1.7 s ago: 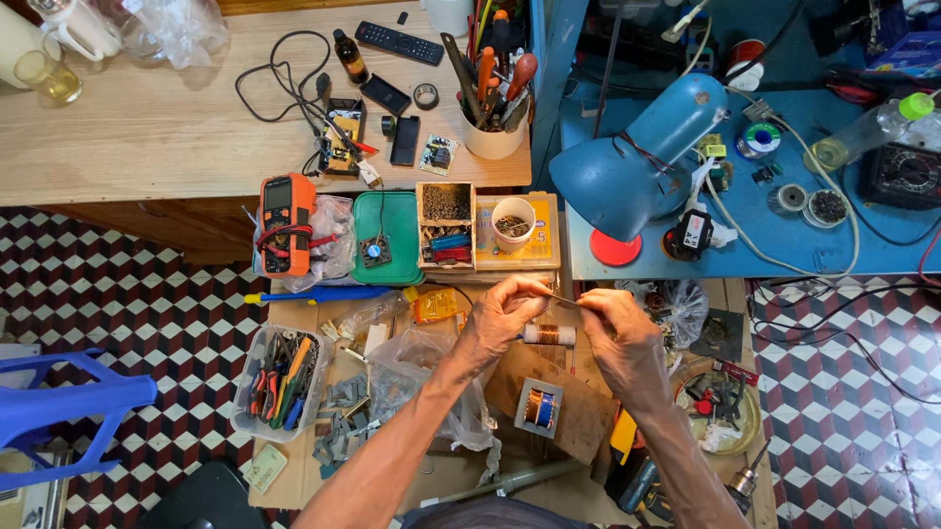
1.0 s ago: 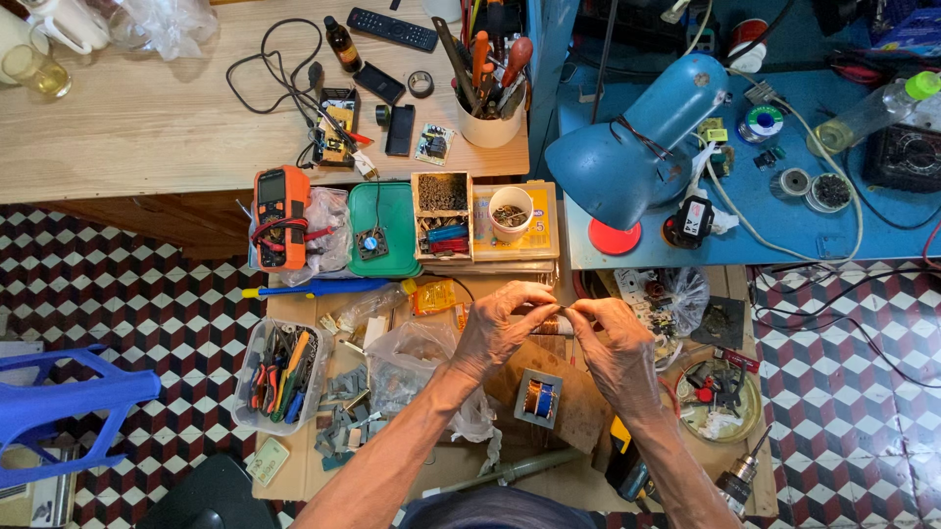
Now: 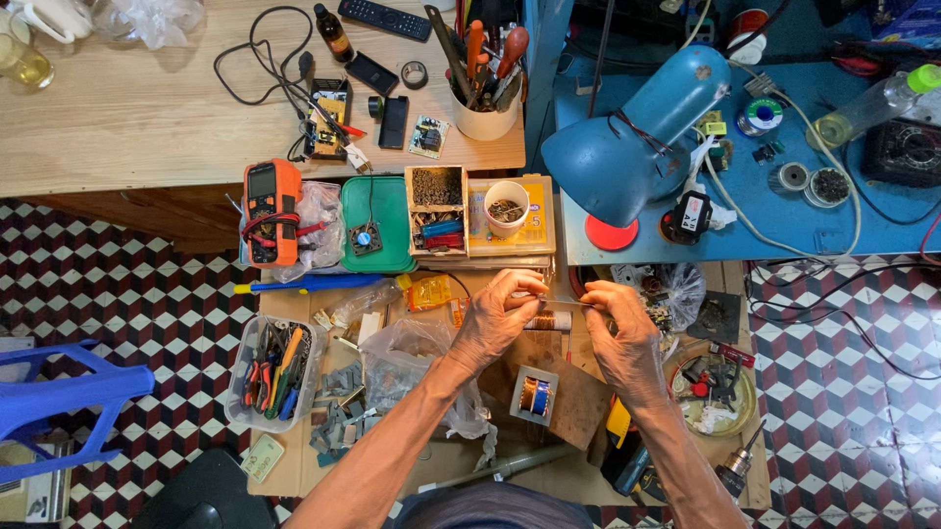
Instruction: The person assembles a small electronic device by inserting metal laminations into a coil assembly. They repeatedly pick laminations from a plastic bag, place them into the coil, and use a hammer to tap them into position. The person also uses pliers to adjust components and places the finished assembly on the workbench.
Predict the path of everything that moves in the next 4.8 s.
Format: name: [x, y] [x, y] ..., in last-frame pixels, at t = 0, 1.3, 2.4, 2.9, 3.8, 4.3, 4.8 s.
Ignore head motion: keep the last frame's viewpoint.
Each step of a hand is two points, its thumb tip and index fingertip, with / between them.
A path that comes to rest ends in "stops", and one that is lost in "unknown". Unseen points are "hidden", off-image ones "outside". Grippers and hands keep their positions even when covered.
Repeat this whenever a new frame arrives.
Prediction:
gray E-shaped metal lamination: [562, 301] [576, 369] [556, 384] [551, 376] [550, 374] [550, 383] [546, 382]
left hand: [540, 301]/[543, 290] [544, 355]/[554, 317] [523, 404]/[536, 350] [528, 406]/[541, 349] [518, 404]/[540, 348] stops
right hand: [585, 309]/[585, 297] [592, 380]/[590, 364] [568, 391]/[565, 379] [567, 382]/[563, 369] [556, 383]/[560, 373] [562, 401]/[561, 385] [534, 422]/[559, 389]

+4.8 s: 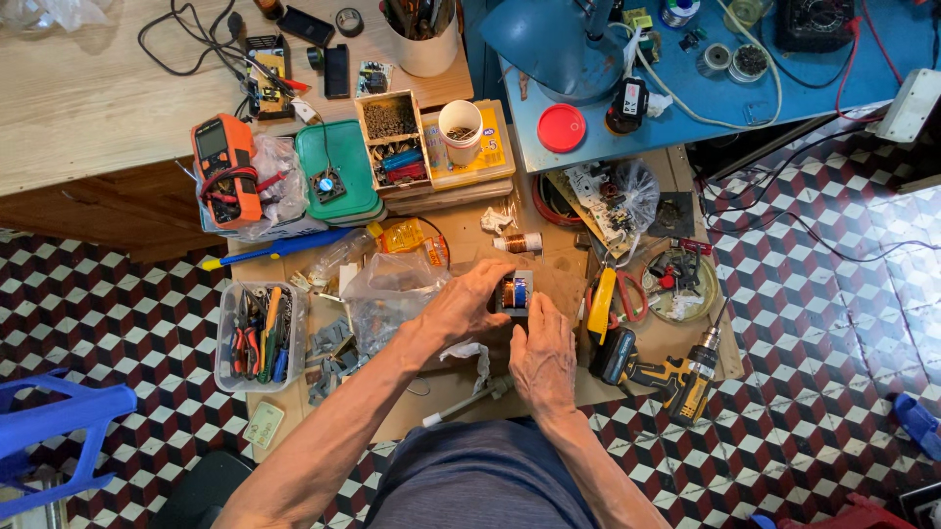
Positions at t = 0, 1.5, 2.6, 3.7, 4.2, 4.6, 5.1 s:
copper coil transformer with blue tape: [512, 292] [511, 283] [511, 283] [516, 287] [502, 284] [498, 284] [494, 283]
gray E-shaped metal lamination: hidden hidden [474, 363] [511, 294] stops
left hand: [504, 321]/[513, 268] [438, 375]/[402, 341] [444, 348]/[459, 347] [492, 290]/[499, 288] stops
right hand: [518, 329]/[536, 294] [578, 273]/[581, 270] [498, 346]/[498, 334] [526, 305]/[566, 271] [511, 305]/[551, 269] stops

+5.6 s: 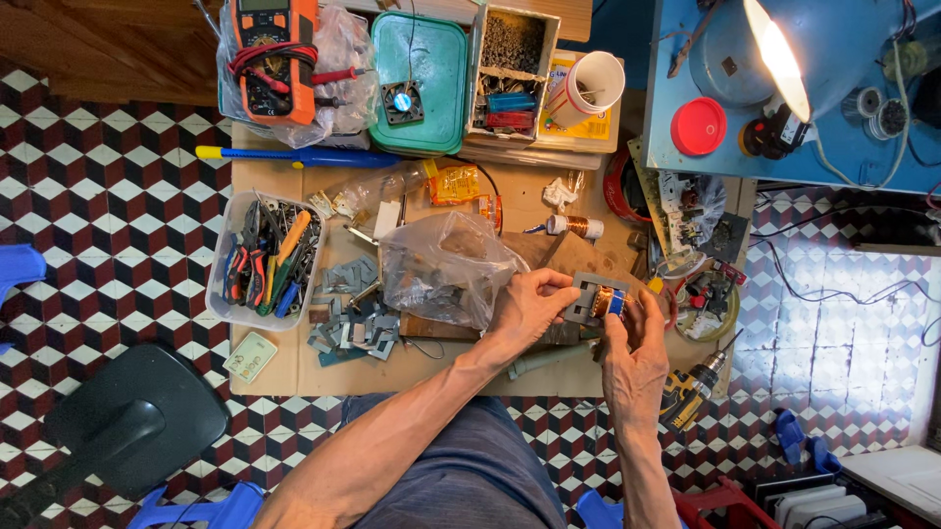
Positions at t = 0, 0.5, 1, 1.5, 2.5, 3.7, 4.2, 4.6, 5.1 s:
clear plastic bag of laminations: [444, 269] [444, 269] [444, 269] [444, 269] [464, 271] [453, 304] [454, 307] [442, 311] [475, 321]
left hand: [576, 291]/[573, 284] [582, 324]/[581, 280] [581, 310]/[577, 264] [588, 280]/[574, 269] [438, 290]/[461, 316] [388, 353]/[406, 322] [400, 362]/[405, 313] [378, 349]/[376, 298] [419, 364]/[423, 307]
right hand: [612, 317]/[643, 290] [610, 322]/[646, 291] [617, 327]/[650, 300] [613, 367]/[638, 347] [487, 278]/[486, 250] [455, 299]/[465, 267] [449, 305]/[447, 291] [439, 283]/[441, 281] [498, 296]/[495, 280]

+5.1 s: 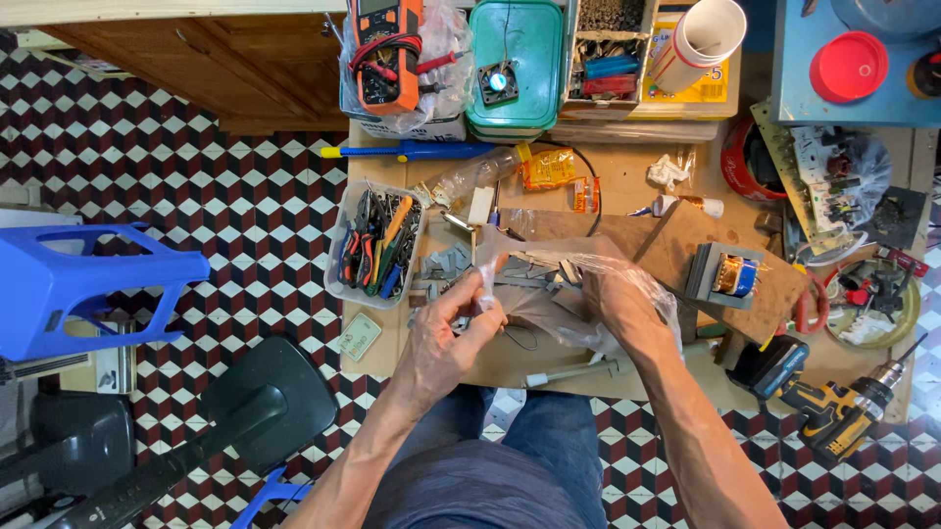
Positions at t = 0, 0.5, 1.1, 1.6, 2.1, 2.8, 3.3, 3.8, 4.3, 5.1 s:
copper coil transformer with blue tape: [728, 275] [728, 275] [728, 275] [728, 275] [728, 275] [728, 275] [748, 256] [751, 253] [757, 254] [734, 259]
clear plastic bag of laminations: [559, 291] [560, 285] [557, 297] [526, 268] [532, 280] [552, 226] stops
gray E-shaped metal lamination: hidden hidden hidden [577, 271] [558, 290] [775, 293] [731, 260] [734, 252] [747, 255] [731, 259]
left hand: [494, 313]/[499, 260] [490, 324]/[510, 278] [544, 316]/[569, 265] [449, 269]/[442, 256] [469, 275]/[476, 269] [707, 331]/[737, 241] [720, 288]/[755, 220] [728, 284]/[757, 219] [723, 285]/[755, 221] [697, 292]/[738, 217]
right hand: [586, 270]/[583, 254] [607, 277]/[604, 276] [601, 307]/[604, 315] [585, 280]/[587, 282] [575, 309]/[567, 294] [798, 310]/[794, 293] [761, 275]/[748, 259] [758, 265]/[743, 251] [758, 271]/[762, 255] [729, 305]/[749, 264]

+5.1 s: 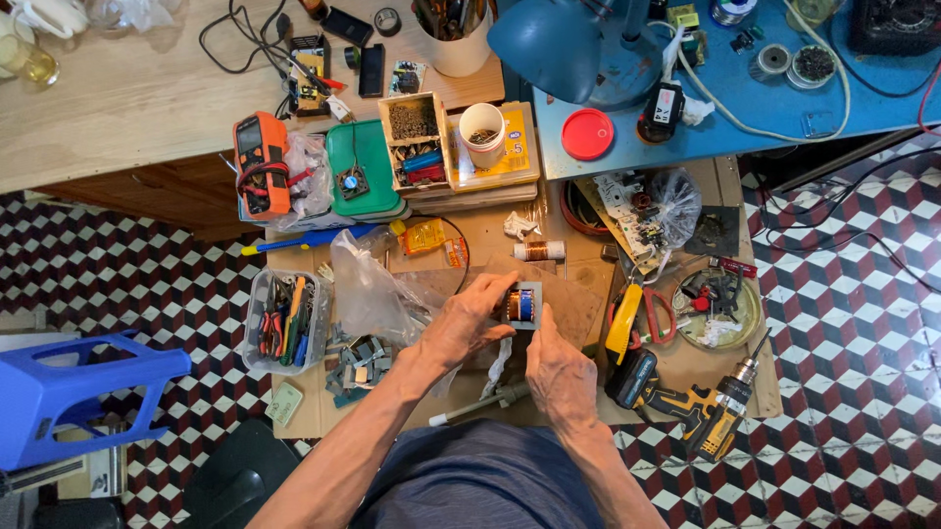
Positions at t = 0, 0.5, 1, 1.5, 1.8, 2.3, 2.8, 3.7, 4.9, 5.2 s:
clear plastic bag of laminations: [381, 295] [382, 321] [364, 344] [377, 334] [395, 347] [395, 337] [400, 337] [412, 346] [430, 346] [413, 350]
left hand: [506, 334]/[514, 272] [435, 342]/[420, 326] [353, 355]/[341, 369] [320, 322]/[333, 328] [331, 334]/[349, 335] [333, 329]/[343, 311] [332, 341]/[345, 327] [347, 342]/[352, 340] [328, 341]/[353, 330] [337, 352]/[364, 344]
right hand: [535, 341]/[546, 306] [457, 397]/[451, 371] [418, 362]/[426, 353] [406, 359]/[414, 317] [414, 354]/[416, 332] [439, 328]/[444, 310] [454, 327]/[452, 300] [461, 359]/[468, 354] [497, 357]/[501, 346] [475, 360]/[479, 355]

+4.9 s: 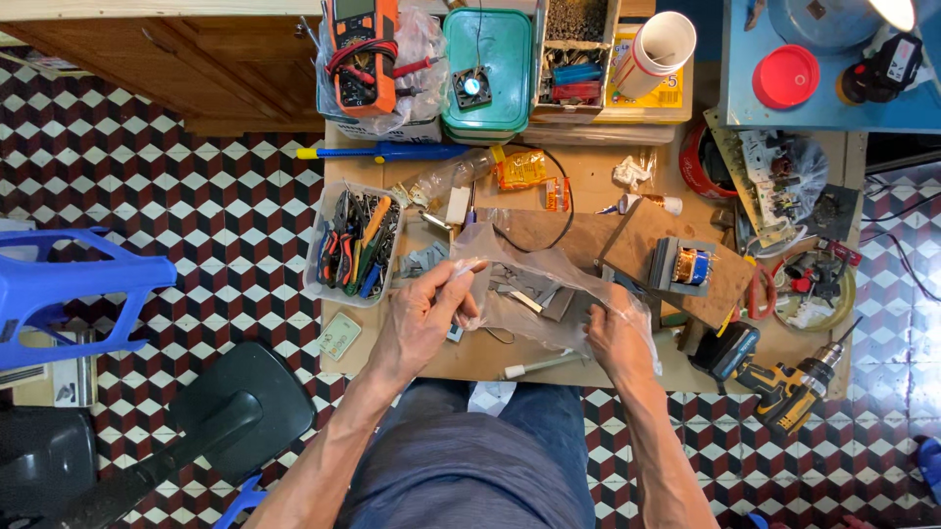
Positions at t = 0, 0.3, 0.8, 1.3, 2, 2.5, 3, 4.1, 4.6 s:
clear plastic bag of laminations: [537, 291] [514, 294] [487, 297] [512, 250] stops
gray E-shaped metal lamination: hidden [568, 322] [534, 327] [605, 257] [648, 267] [643, 259] stops
left hand: [468, 278]/[486, 267] [478, 293]/[498, 285] [500, 304]/[491, 260] [595, 269]/[594, 260] [632, 260]/[631, 260] [627, 252]/[627, 253] stops
right hand: [595, 309]/[594, 298] [576, 311]/[571, 304] [564, 351]/[559, 329] [793, 279]/[782, 261] [721, 275]/[706, 263] [711, 274]/[702, 262] [711, 271]/[698, 259] [707, 269]/[697, 258] [684, 285]/[696, 257]

